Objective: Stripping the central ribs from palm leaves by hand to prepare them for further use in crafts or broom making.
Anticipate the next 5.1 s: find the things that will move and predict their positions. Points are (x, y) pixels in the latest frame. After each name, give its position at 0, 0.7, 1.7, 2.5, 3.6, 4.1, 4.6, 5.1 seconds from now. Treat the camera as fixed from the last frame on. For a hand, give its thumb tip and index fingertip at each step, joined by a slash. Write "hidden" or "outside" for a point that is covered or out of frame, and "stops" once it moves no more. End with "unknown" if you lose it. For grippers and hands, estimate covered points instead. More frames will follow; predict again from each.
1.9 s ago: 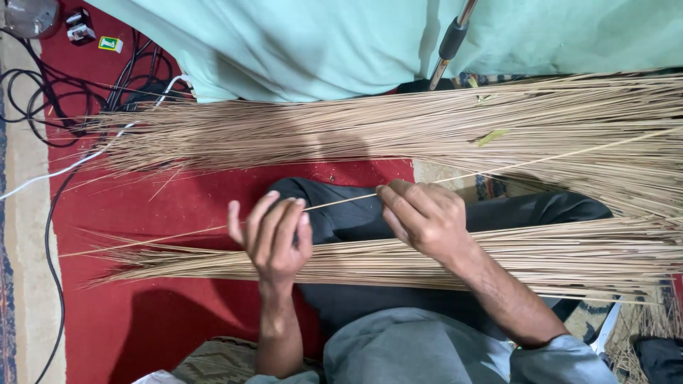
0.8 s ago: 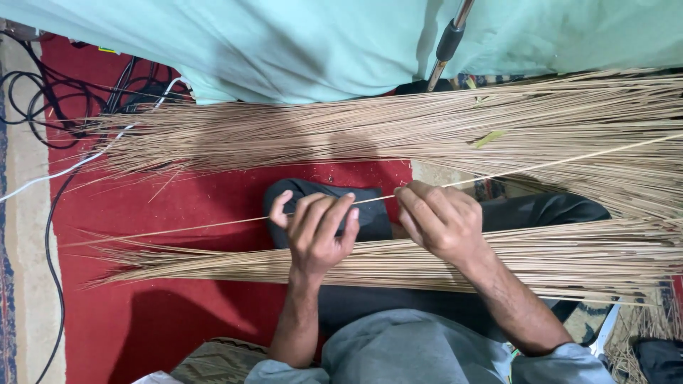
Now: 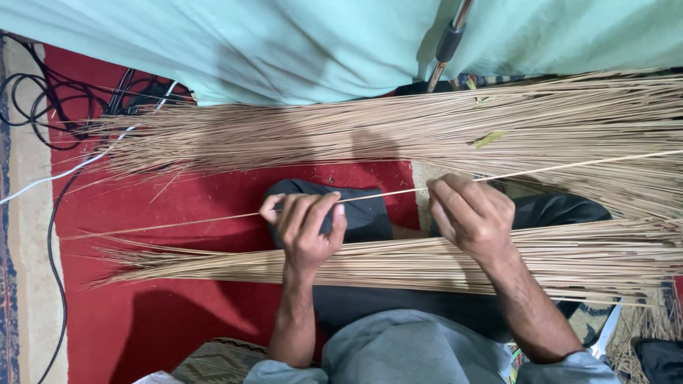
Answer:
thin tan palm rib: (374, 196) (358, 204) (308, 207) (287, 216) (275, 219) (294, 213) (319, 206) (339, 201)
left hand: (339, 205)/(340, 196) (340, 208)/(333, 207) (358, 200)/(346, 203) (380, 206)/(360, 212) (405, 212)/(391, 204) (380, 202)/(363, 206) (390, 202)/(374, 201) (386, 197)/(368, 202)
right hand: (434, 191)/(434, 186) (446, 192)/(446, 187) (453, 188)/(452, 185) (432, 201)/(433, 191) (439, 207)/(432, 202) (455, 196)/(452, 191) (444, 200)/(442, 195) (450, 194)/(450, 189)

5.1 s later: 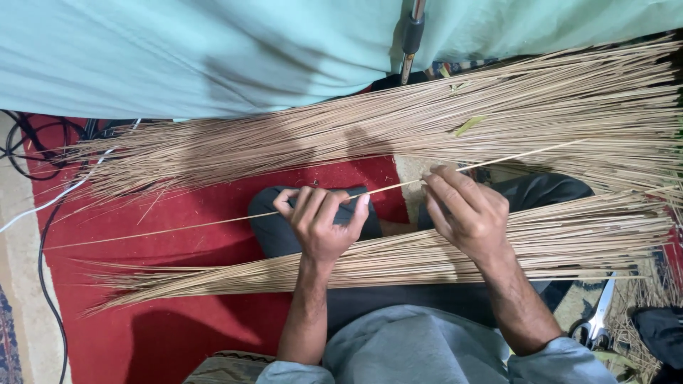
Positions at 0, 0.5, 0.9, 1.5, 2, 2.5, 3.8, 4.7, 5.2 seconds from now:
thin tan palm rib: (320, 203) (363, 195) (374, 191) (383, 186) (384, 193) (389, 184) (395, 187) (408, 187) (406, 195)
left hand: (366, 194)/(349, 201) (375, 197)/(359, 196) (365, 192)/(348, 198) (362, 194)/(346, 196) (378, 193)/(360, 204) (379, 193)/(362, 200) (364, 196)/(349, 200) (339, 201)/(323, 206) (299, 203)/(288, 199)
right hand: (430, 186)/(429, 181) (429, 186)/(425, 182) (441, 178)/(437, 177) (445, 175)/(439, 173) (402, 193)/(397, 191) (405, 196)/(399, 193) (394, 194)/(392, 189) (393, 195)/(389, 191) (390, 200)/(384, 196)

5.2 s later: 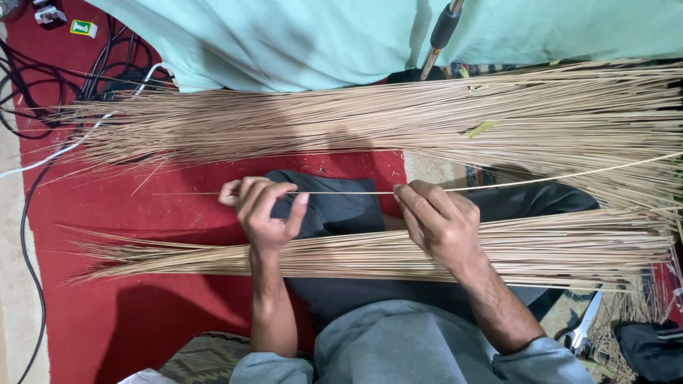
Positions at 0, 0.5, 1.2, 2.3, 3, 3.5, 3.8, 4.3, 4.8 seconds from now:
thin tan palm rib: (422, 192) (422, 189) (400, 186) (398, 198) (395, 217) (395, 226) hidden hidden hidden
left hand: (312, 190)/(300, 186) (282, 203)/(267, 211) (205, 209)/(196, 214) (171, 224)/(159, 230) (184, 240)/(172, 239) (188, 250)/(179, 244) (185, 245)/(176, 239) (270, 164)/(267, 161) (338, 135)/(338, 129)
right hand: (403, 195)/(398, 191) (384, 197)/(378, 194) (461, 181)/(453, 182) (598, 192)/(594, 191) (623, 212)/(608, 207) (630, 216)/(609, 211) (628, 218)/(610, 210) (569, 161)/(548, 157) (431, 121)/(428, 119)

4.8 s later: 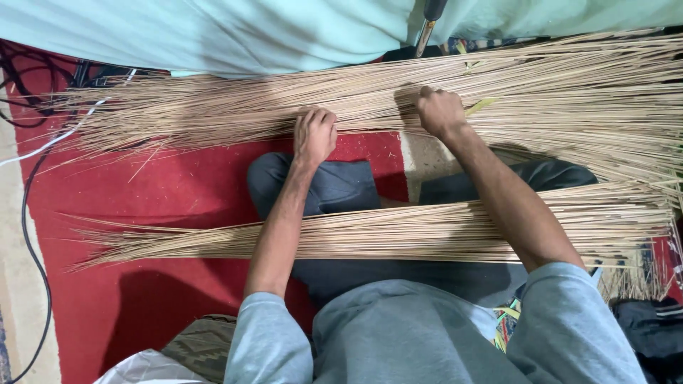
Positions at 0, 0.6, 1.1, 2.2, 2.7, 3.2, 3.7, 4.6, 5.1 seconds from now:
thin tan palm rib: hidden hidden hidden (383, 140) (374, 148) (350, 178) (319, 190) (343, 187) (347, 194)
left hand: (334, 127)/(334, 121) (333, 127)/(334, 110) (329, 124)/(330, 114) (198, 163)/(197, 154) (194, 181)/(200, 175) (182, 198)/(185, 190) (305, 186)/(313, 184) (329, 193)/(331, 182) (332, 194)/(338, 192)
right hand: (428, 111)/(425, 109) (435, 102)/(434, 104) (434, 105)/(436, 99) (479, 129)/(470, 121) (421, 163)/(418, 155) (325, 187)/(314, 177) (330, 193)/(318, 188) (358, 188)/(352, 184) (361, 192)/(356, 186)

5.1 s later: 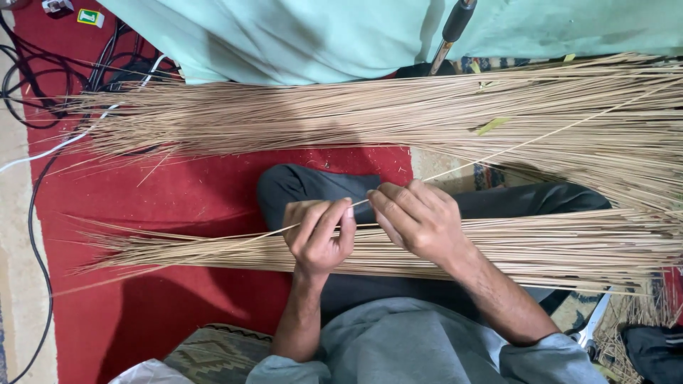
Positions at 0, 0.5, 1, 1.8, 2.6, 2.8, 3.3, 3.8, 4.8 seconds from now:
thin tan palm rib: (363, 202) (365, 179) (367, 198) (362, 183) (342, 197) (320, 193) (297, 210) (283, 212) (240, 231)
left hand: (348, 202)/(353, 200) (287, 196)/(296, 191) (381, 193)/(384, 190) (328, 186)/(331, 179) (347, 193)/(349, 193) (326, 190)/(330, 189) (398, 194)/(398, 183) (383, 197)/(384, 198) (390, 199)/(391, 198)
right hand: (377, 201)/(371, 194) (439, 169)/(435, 169) (393, 196)/(389, 191) (435, 177)/(431, 177) (432, 181)/(429, 178) (446, 175)/(442, 174) (407, 192)/(405, 189) (406, 196)/(406, 194) (409, 201)/(407, 193)

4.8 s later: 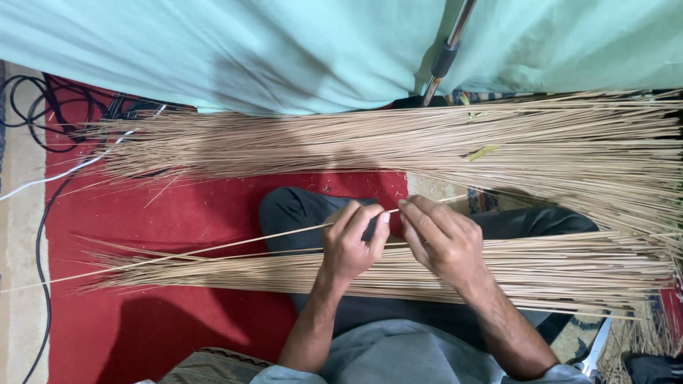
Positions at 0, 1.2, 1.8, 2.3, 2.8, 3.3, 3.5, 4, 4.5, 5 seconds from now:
thin tan palm rib: (245, 241) (219, 242) (238, 232) (273, 226) (299, 203) (321, 207) (334, 211) (356, 200) (360, 211) (367, 204)
left hand: (386, 212)/(387, 211) (395, 217)/(396, 218) (365, 205)/(367, 205) (387, 210)/(388, 209) (352, 198)/(352, 195) (378, 203)/(380, 201) (394, 206)/(394, 204) (360, 198)/(364, 197) (396, 208)/(399, 207) (360, 203)/(364, 200)
right hand: (404, 215)/(402, 207) (424, 215)/(412, 215) (464, 197)/(464, 190) (420, 208)/(414, 204) (479, 195)/(466, 190) (444, 202)/(441, 200) (422, 208)/(416, 205) (471, 194)/(464, 193) (423, 212)/(415, 209) (463, 201)/(453, 198)

